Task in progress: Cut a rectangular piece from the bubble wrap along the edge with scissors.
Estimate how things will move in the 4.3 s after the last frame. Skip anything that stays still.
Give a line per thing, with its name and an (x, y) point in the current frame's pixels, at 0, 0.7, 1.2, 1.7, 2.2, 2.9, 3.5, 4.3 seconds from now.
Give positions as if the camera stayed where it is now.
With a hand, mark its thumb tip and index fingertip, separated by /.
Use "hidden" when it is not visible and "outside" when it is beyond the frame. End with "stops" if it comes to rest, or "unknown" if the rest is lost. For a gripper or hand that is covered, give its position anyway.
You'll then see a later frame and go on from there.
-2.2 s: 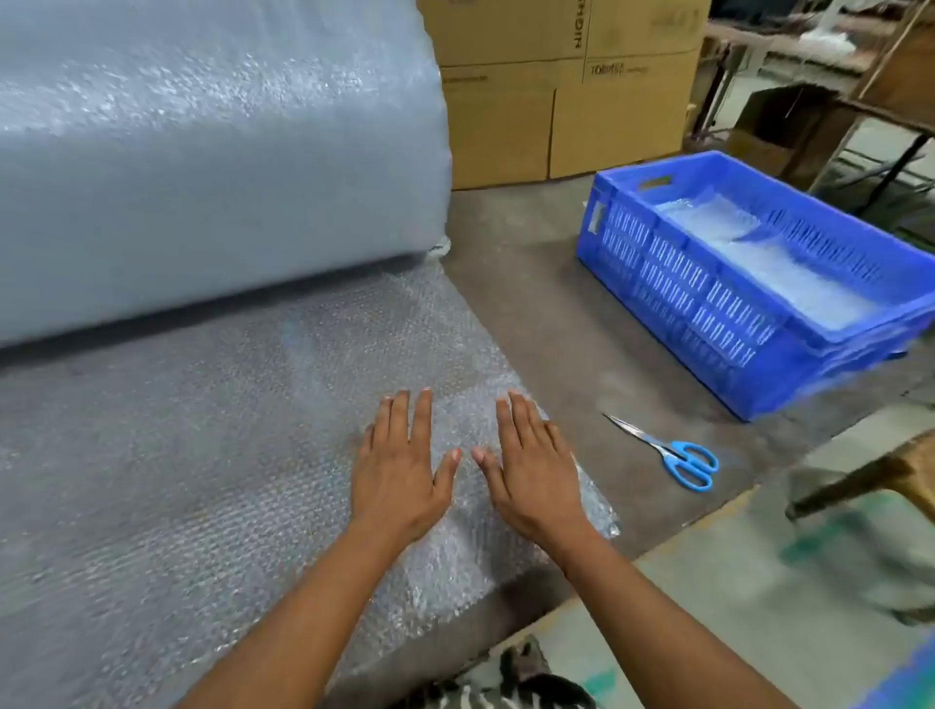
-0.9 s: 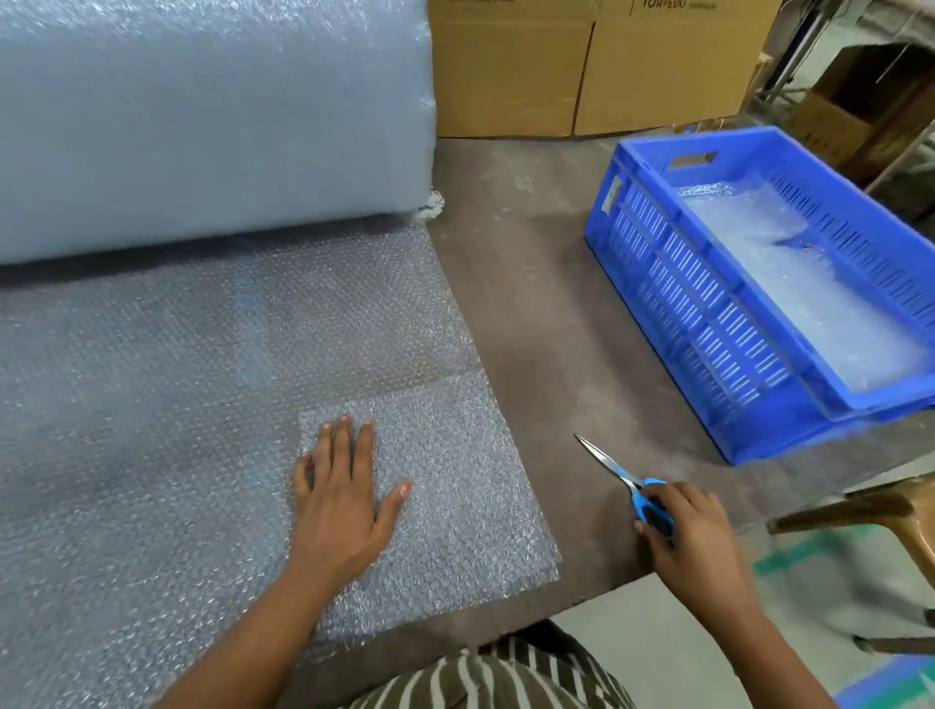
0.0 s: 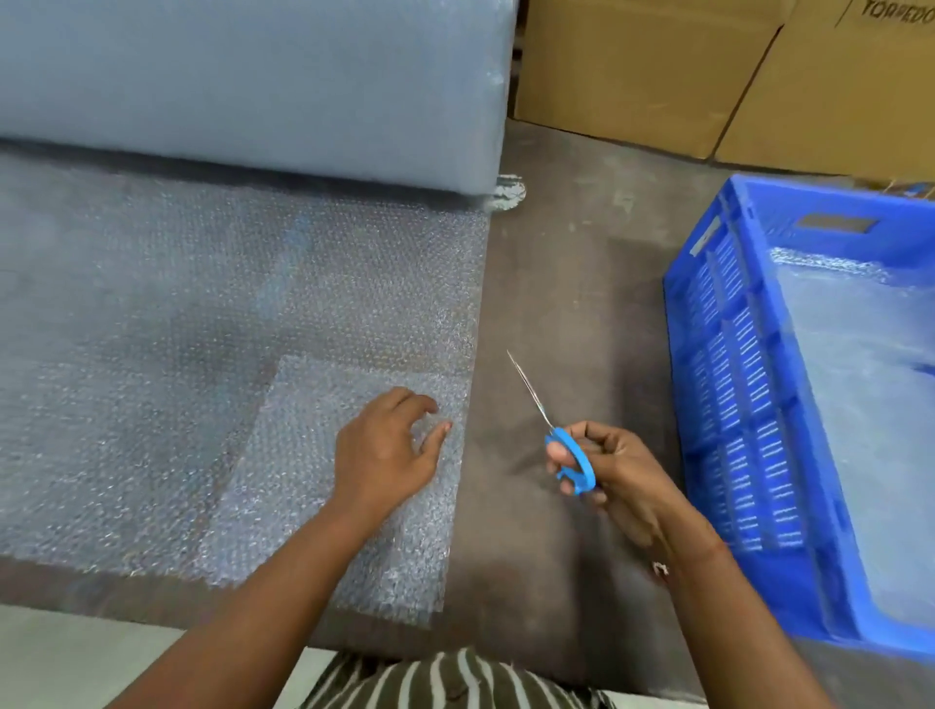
blue-handled scissors: (560, 437) (544, 384) (530, 380) (518, 380) (518, 382) (521, 376) (501, 370) (490, 368)
left hand: (444, 424)/(433, 411) (473, 406)/(450, 402) (473, 409)/(450, 400) (476, 400)/(451, 388) (469, 401)/(457, 403) (453, 394)/(456, 413) (463, 396)/(456, 398) (463, 404)/(454, 420)
right hand: (542, 454)/(556, 450) (533, 383)/(560, 393) (521, 379)/(543, 390) (511, 377)/(540, 393) (516, 383)/(532, 395) (511, 376)/(543, 386) (489, 372)/(522, 386) (480, 369)/(508, 381)

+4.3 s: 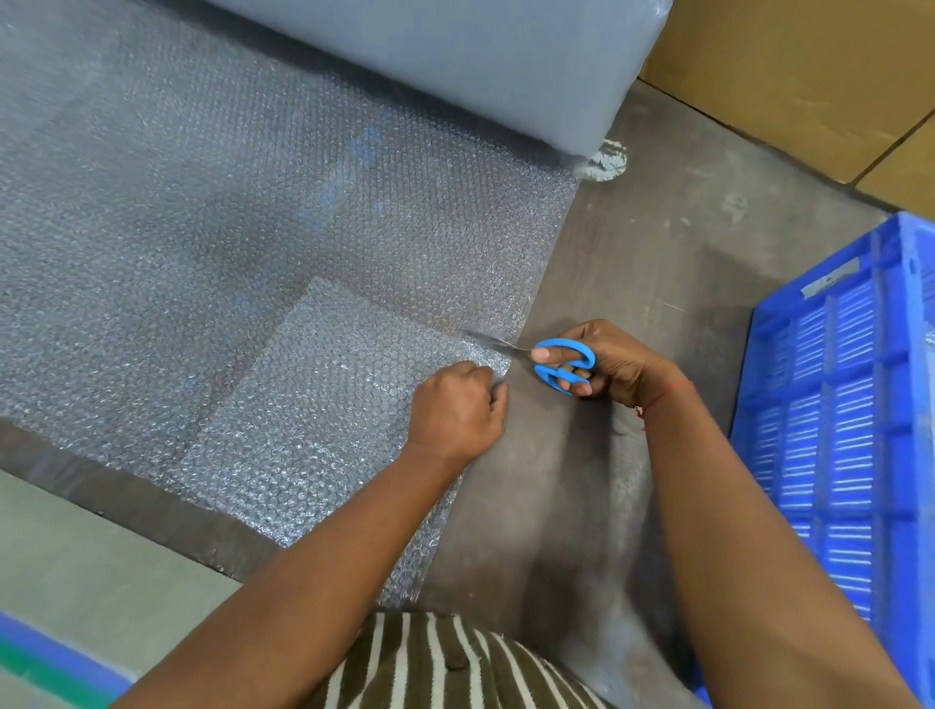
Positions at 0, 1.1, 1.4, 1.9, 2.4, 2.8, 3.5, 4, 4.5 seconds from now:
blue-handled scissors: (538, 358) (518, 346) (515, 347) (509, 344) (503, 340) (492, 336) (484, 331) (475, 322) (468, 317)
left hand: (496, 387)/(481, 401) (487, 385)/(480, 401) (486, 385)/(481, 399) (487, 389)/(482, 401) (485, 388)/(481, 401) (486, 388)/(481, 399) (436, 366)/(366, 314) stops
right hand: (528, 357)/(551, 377) (505, 347)/(535, 367) (502, 350)/(533, 365) (494, 350)/(531, 366) (487, 346)/(514, 357) (476, 338)/(512, 355) (471, 333)/(496, 345) (459, 327)/(499, 343) (452, 324)/(484, 339)

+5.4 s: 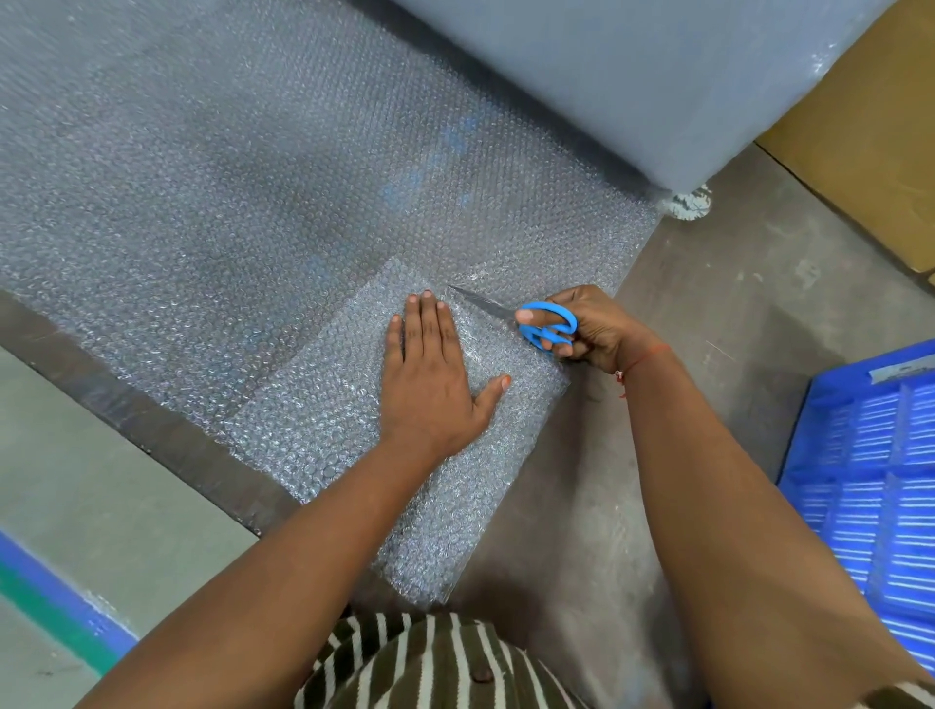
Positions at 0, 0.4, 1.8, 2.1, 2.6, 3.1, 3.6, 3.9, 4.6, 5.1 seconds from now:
blue-handled scissors: (524, 317) (518, 315) (492, 297) (492, 300) (480, 288) (480, 290) (468, 278) (460, 275) (449, 268) (441, 264)
right hand: (514, 320)/(527, 334) (508, 315)/(522, 331) (479, 299)/(496, 314) (477, 303)/(504, 318) (467, 287)/(479, 304) (468, 292)/(481, 304) (455, 277)/(472, 294) (442, 272)/(466, 292) (434, 265)/(453, 281) (428, 264)/(444, 279)

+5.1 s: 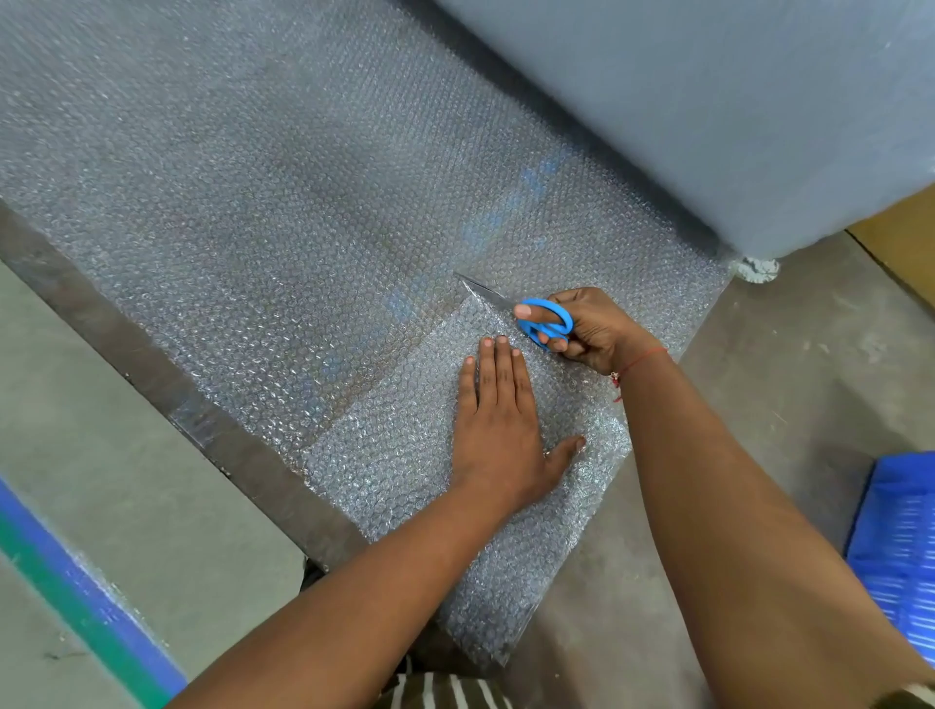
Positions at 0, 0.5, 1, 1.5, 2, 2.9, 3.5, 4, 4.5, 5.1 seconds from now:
blue-handled scissors: (523, 311) (514, 299) (503, 291) (495, 284) (491, 279) (477, 268) (469, 260) (470, 263) (459, 252) (448, 239)
left hand: (582, 428)/(509, 346) (583, 426)/(511, 346) (542, 361)/(479, 294) (458, 297)/(394, 244) (456, 295)/(396, 241) (457, 299)/(397, 244) (433, 275)/(380, 214) stops
right hand: (514, 312)/(521, 324) (500, 297)/(512, 317) (489, 288)/(504, 309) (484, 281)/(497, 302) (475, 276)/(508, 308) (460, 264)/(495, 294) (458, 259)/(478, 279) (453, 257)/(483, 293) (439, 243)/(471, 282) (429, 229)/(459, 272)

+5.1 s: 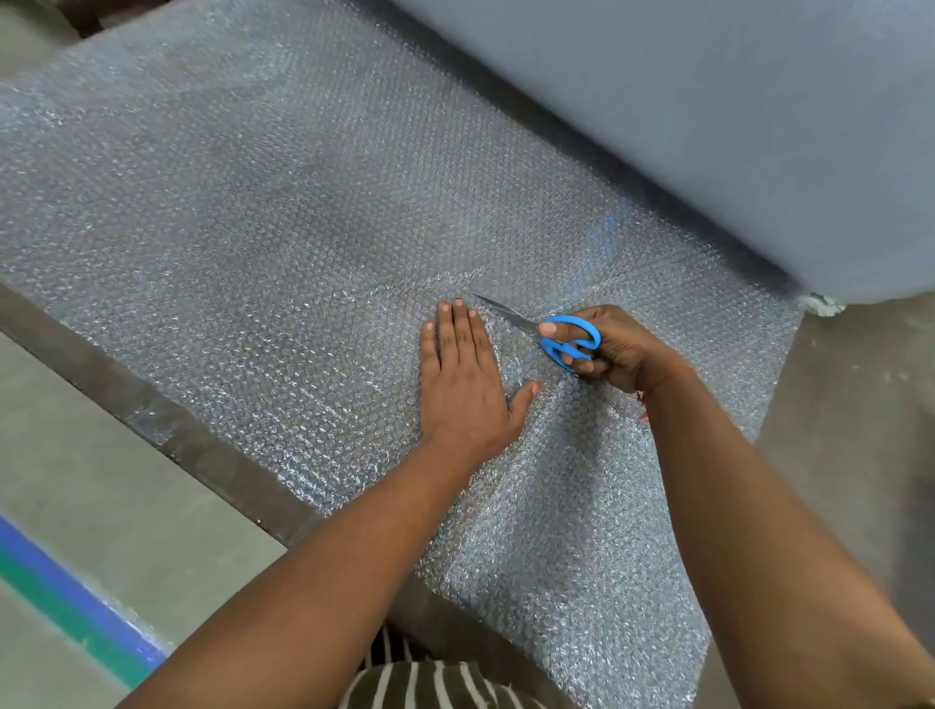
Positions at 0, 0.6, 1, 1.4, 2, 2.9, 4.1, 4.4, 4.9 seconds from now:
blue-handled scissors: (546, 329) (542, 329) (530, 316) (523, 315) (512, 303) (488, 288) (464, 273) (456, 267) (451, 262)
right hand: (538, 331)/(550, 353) (531, 331)/(543, 345) (518, 319)/(526, 331) (513, 317)/(527, 334) (503, 302)/(514, 319) (478, 286)/(490, 306) (447, 269)/(472, 295) (438, 261)/(464, 289) (430, 257)/(460, 286)

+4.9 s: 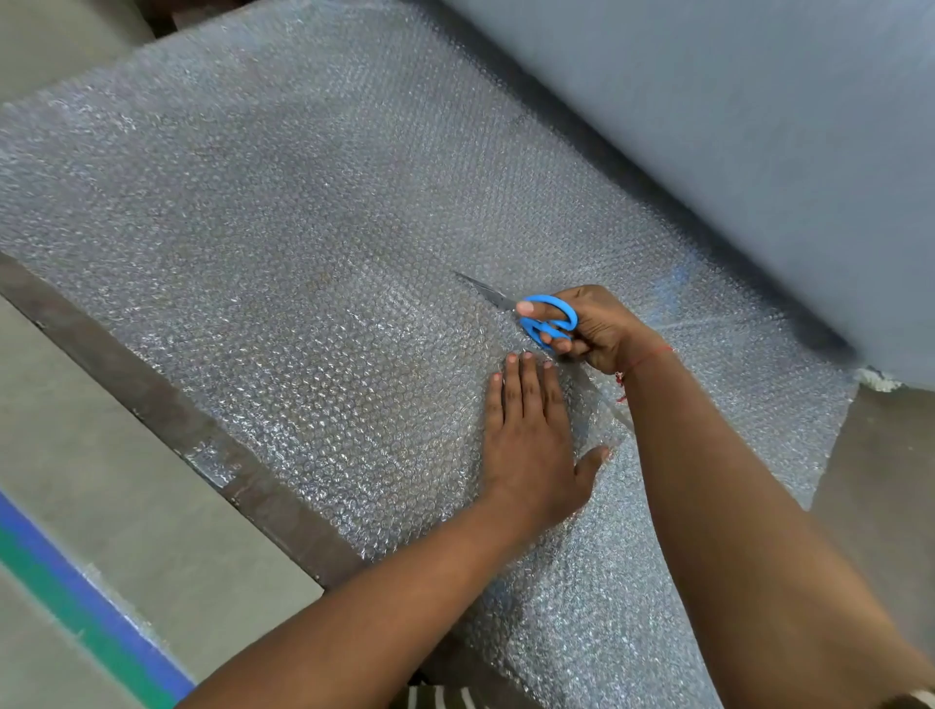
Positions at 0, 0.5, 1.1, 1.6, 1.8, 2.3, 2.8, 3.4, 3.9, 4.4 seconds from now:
blue-handled scissors: (526, 310) (514, 298) (511, 295) (502, 285) (499, 284) (490, 277) (484, 271) (471, 259) (467, 259) (460, 252)
left hand: (601, 437)/(540, 361) (489, 324)/(433, 266) (488, 341)/(431, 278) stops
right hand: (512, 308)/(525, 329) (501, 297)/(516, 318) (497, 294)/(530, 326) (488, 280)/(514, 313) (486, 281)/(512, 312) (477, 275)/(496, 300) (471, 266)/(492, 296) (457, 256)/(475, 283) (450, 254)/(479, 285) (447, 248)/(469, 276)

